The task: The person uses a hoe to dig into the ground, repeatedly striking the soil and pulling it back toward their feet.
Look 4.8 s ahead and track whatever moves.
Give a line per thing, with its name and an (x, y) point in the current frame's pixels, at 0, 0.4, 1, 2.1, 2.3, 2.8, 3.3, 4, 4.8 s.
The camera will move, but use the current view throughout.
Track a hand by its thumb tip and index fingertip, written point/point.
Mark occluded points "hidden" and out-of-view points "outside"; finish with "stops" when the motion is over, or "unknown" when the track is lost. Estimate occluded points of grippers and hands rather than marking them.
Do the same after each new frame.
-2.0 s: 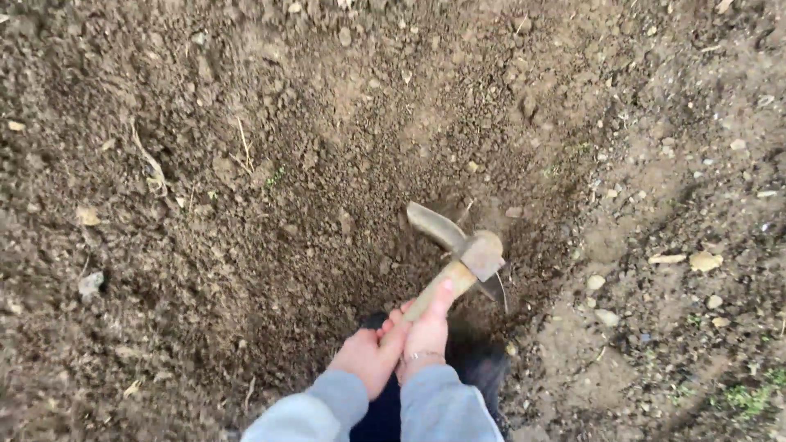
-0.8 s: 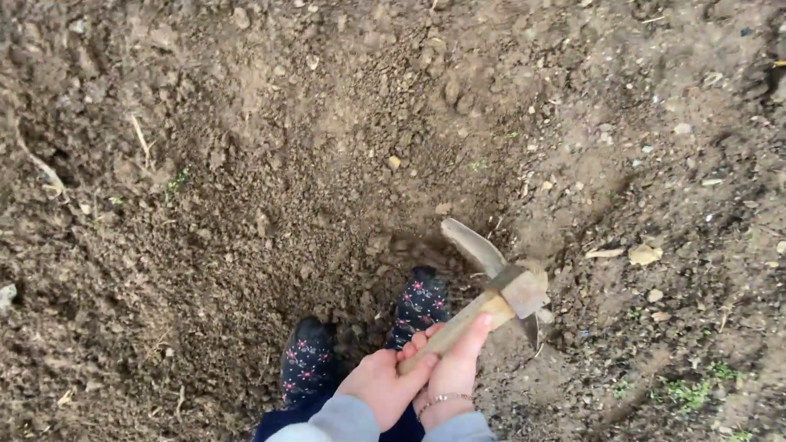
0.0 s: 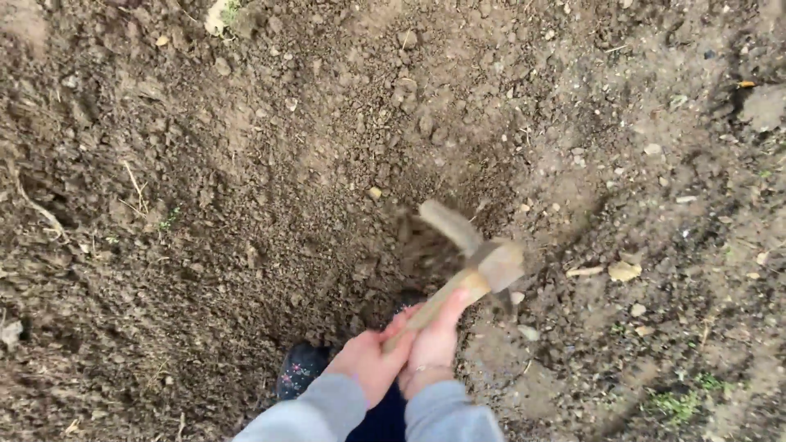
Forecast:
wooden-handled metal hoe: (468, 282) (508, 216) (469, 265) (371, 171) (396, 135) (466, 35) (368, 171) outside outside
left hand: (415, 332)/(394, 357) (454, 288)/(426, 316) (417, 318)/(400, 353) (345, 238)/(337, 278) (362, 203)/(352, 249) (411, 124)/(419, 174) (324, 238)/(327, 290) outside/(388, 66) outside
right hand: (469, 291)/(415, 310) (515, 236)/(444, 265) (465, 272)/(415, 301) (368, 182)/(337, 229) (389, 141)/(354, 191) (460, 91)/(415, 138) (365, 178)/(329, 226) outside outside

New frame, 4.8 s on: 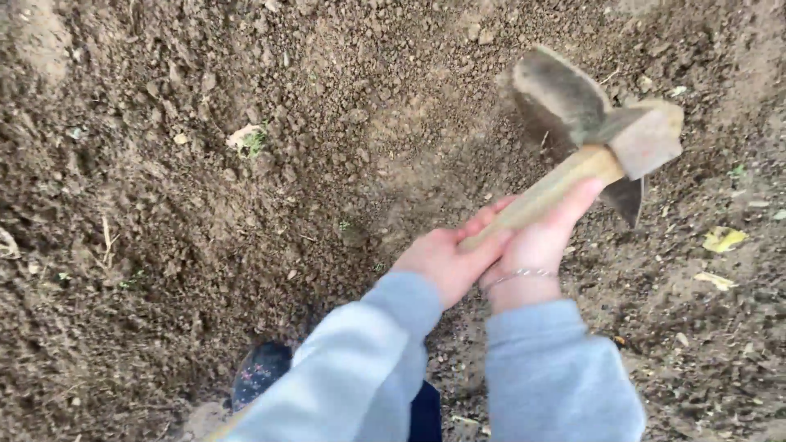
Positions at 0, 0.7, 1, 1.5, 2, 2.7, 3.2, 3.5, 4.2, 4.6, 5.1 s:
wooden-handled metal hoe: (589, 166) (435, 193) (565, 93) (388, 214) outside (475, 22) (396, 101) (378, 179) outside (489, 157) outside
left hand: (505, 232)/(479, 245) (391, 260)/(383, 295) (499, 174)/(459, 206) (339, 274)/(334, 311) (467, 96)/(456, 161) (427, 115)/(412, 180) (367, 173)/(366, 217) (350, 257)/(354, 290) (633, 44)/(582, 115) (438, 204)/(418, 250) (624, 14)/(565, 96)
right hand: (593, 194)/(509, 197) (446, 206)/(384, 242) (559, 104)/(482, 147) (394, 227)/(343, 258) outside/(477, 68) (473, 25)/(423, 106) (393, 109)/(357, 158) (382, 190)/(342, 233) (748, 9)/(641, 75) (491, 161)/(438, 194) outside/(603, 9)

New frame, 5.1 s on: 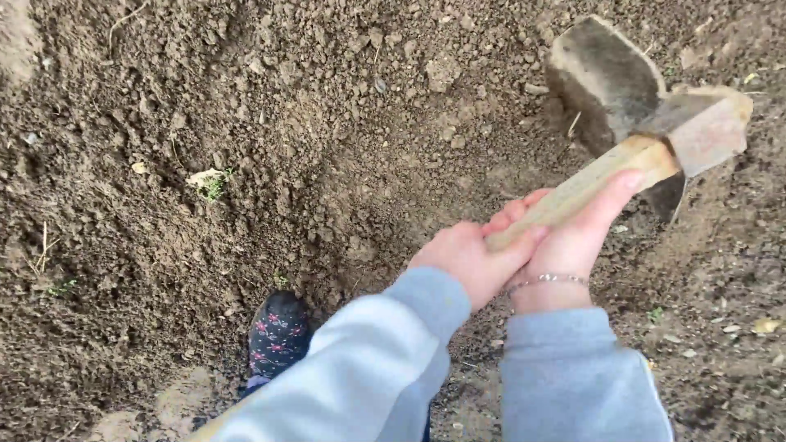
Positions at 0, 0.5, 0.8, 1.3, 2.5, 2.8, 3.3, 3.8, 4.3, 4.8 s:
wooden-handled metal hoe: (639, 160) (444, 285) (523, 190) (443, 216) outside (748, 279) (609, 283) outside (626, 254) outside
left hand: (534, 239)/(491, 260) (403, 336)/(375, 367) (470, 245)/(433, 278) (390, 275)/(368, 297) outside/(722, 310) (707, 301)/(613, 302) (565, 316)/(505, 335) outside (586, 290)/(517, 305) outside/(717, 224)
right hand: (628, 195)/(533, 205) (458, 291)/(398, 319) (514, 219)/(449, 243) (434, 210)/(407, 227) outside (744, 276)/(654, 267) (622, 293)/(562, 287) outside (637, 248)/(563, 254) outside

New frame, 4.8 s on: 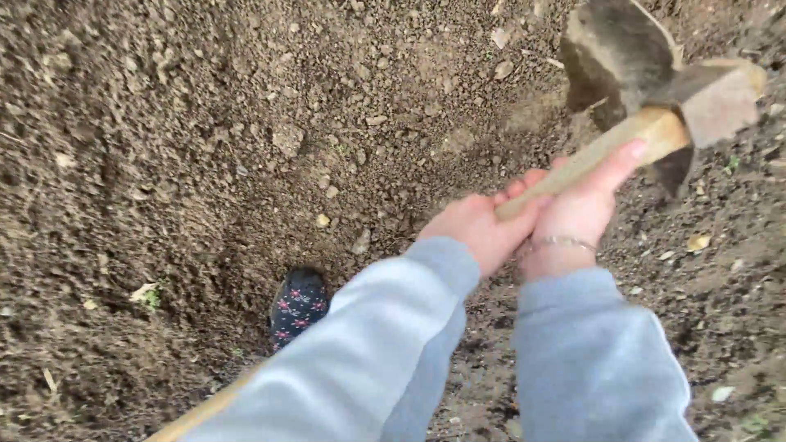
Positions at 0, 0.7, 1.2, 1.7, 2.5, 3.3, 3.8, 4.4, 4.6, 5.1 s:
wooden-handled metal hoe: (647, 131) (338, 219) (441, 16) (404, 160) (432, 161) (736, 71) (537, 158) outside (633, 83) (540, 39)
left hand: (547, 208)/(492, 226) (290, 279)/(301, 307) (369, 103)/(391, 127) (357, 223)/(356, 265) (378, 208)/(378, 247) (638, 116)/(565, 164) (488, 203)/(452, 250) (752, 57)/(641, 129) (555, 152)/(560, 128) (491, 76)/(446, 144)
right hand: (620, 145)/(568, 162) (340, 216)/(307, 255) (433, 36)/(403, 88) (416, 163)/(376, 197) (427, 168)/(390, 196) (716, 87)/(636, 111) (533, 162)/(480, 188) outside/(712, 79) (639, 81)/(565, 107) (553, 34)/(479, 75)

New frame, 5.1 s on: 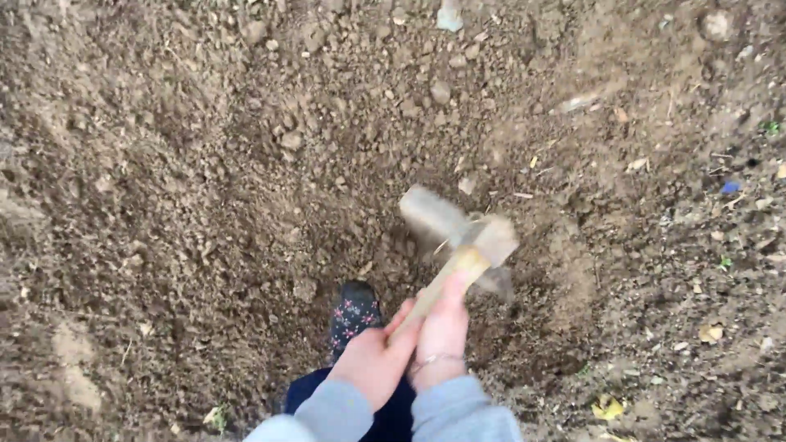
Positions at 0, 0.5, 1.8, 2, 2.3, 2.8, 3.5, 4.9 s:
wooden-handled metal hoe: (465, 263) (564, 172) outside (732, 80) (647, 156) outside outside outside
left hand: (422, 318)/(405, 348) (532, 211)/(496, 236) outside/(694, 158) (691, 142)/(628, 179) (610, 209)/(567, 249) outside/(754, 208) outside/(703, 149) outside
right hand: (471, 268)/(422, 291) (564, 172)/(519, 198) outside/(753, 85) (720, 83)/(646, 123) (652, 162)/(593, 190) outside outside/(744, 74) outside

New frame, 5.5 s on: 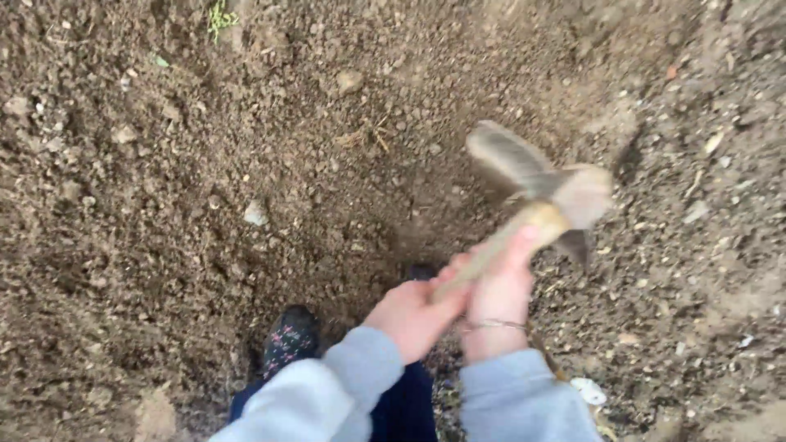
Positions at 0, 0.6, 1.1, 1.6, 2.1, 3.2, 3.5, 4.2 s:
wooden-handled metal hoe: (539, 221) (486, 273) (746, 191) (569, 236) outside outside outside outside
left hand: (471, 288)/(462, 300) (443, 319)/(419, 345) (673, 240)/(589, 261) (525, 282)/(489, 315) outside/(743, 203) outside (679, 119)/(709, 92) outside
right hand: (536, 229)/(478, 249) (488, 277)/(444, 294) (724, 188)/(631, 206) (572, 238)/(520, 260) outside outside outside/(728, 71) outside

